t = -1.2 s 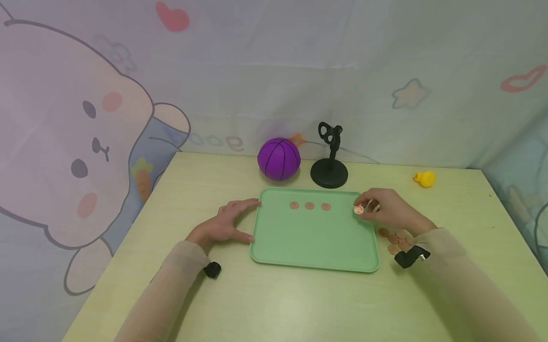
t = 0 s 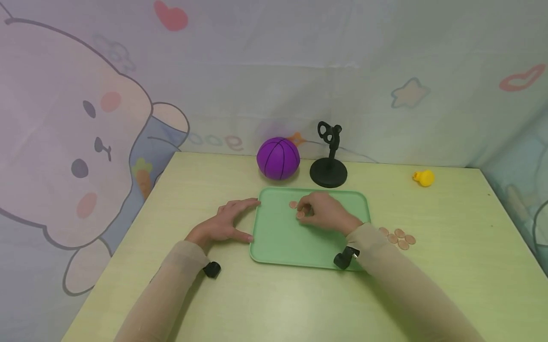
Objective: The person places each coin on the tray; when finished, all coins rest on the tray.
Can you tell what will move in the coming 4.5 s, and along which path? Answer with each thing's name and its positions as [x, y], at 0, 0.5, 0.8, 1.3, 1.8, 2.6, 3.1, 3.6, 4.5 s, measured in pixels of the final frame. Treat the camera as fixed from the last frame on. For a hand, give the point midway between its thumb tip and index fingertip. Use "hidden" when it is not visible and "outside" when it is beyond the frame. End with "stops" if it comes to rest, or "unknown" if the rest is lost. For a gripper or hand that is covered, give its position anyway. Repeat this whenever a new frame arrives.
right hand: [296, 214] [290, 215] [290, 213] [290, 213] [310, 209] [361, 211] [373, 226] stops

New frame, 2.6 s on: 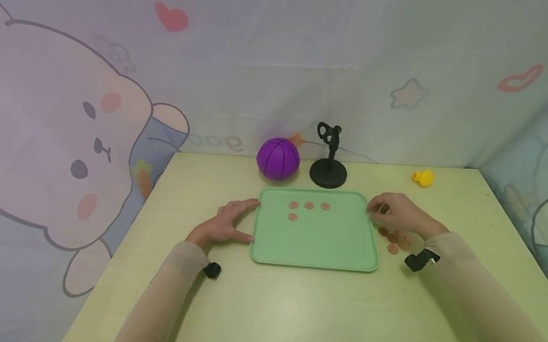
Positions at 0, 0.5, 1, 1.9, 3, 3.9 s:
right hand: [361, 212] [373, 226] stops

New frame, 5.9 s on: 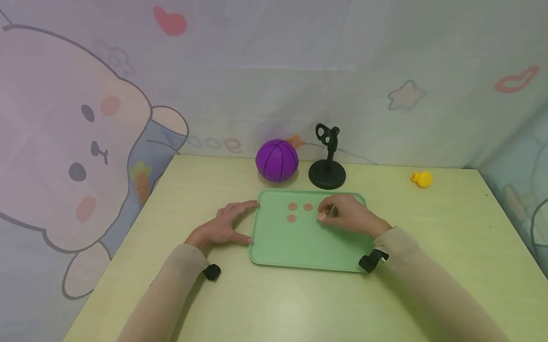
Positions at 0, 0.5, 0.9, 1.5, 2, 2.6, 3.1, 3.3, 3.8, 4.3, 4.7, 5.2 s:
copper coin: [322, 216] [312, 219] stops
right hand: [315, 214] [307, 217] [305, 217] [305, 217] [305, 216] [333, 208] [364, 211] [376, 220] [388, 229] stops

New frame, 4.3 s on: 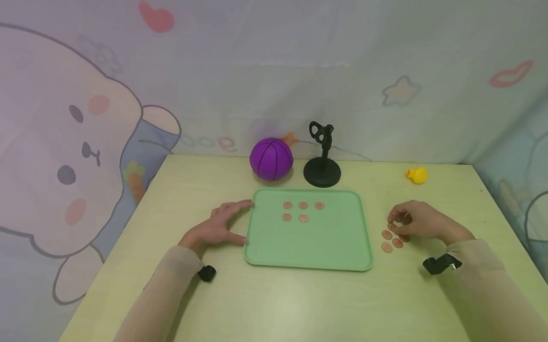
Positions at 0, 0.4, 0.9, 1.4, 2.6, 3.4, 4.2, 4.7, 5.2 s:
copper coin: [392, 227] [392, 226] [391, 226] [391, 220] [382, 212] [346, 214] [326, 215] [322, 217] [322, 218]
right hand: [381, 224] [381, 224] [381, 223] [380, 219] [372, 212] [338, 212] [319, 214] stops

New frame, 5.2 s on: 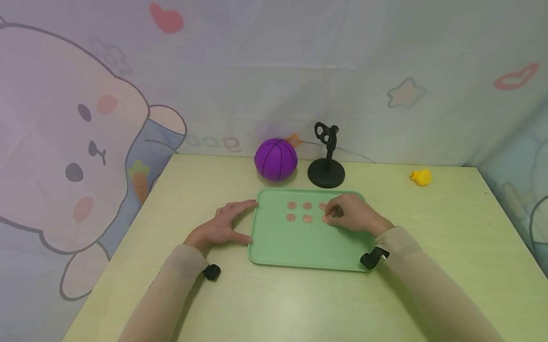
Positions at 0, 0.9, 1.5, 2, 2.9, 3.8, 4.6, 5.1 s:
right hand: [320, 216] [320, 216] [344, 211] [367, 214] [377, 230] [377, 230] [377, 227] [377, 222]

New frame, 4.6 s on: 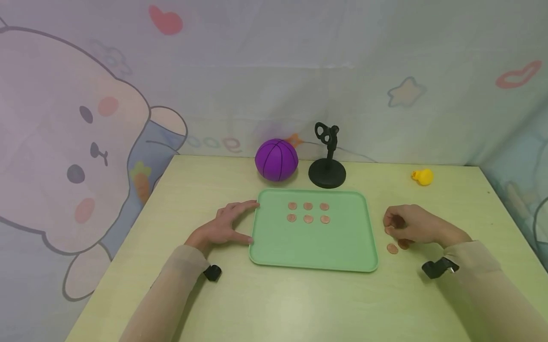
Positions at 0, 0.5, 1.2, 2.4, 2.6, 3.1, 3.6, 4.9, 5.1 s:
copper coin: [389, 230] [390, 225] [391, 226] [371, 214] [359, 214] [332, 216] [311, 225] [294, 231] [292, 231]
right hand: [378, 227] [378, 223] [380, 224] [361, 213] [351, 213] [325, 214] [305, 223] [290, 229] [290, 229]

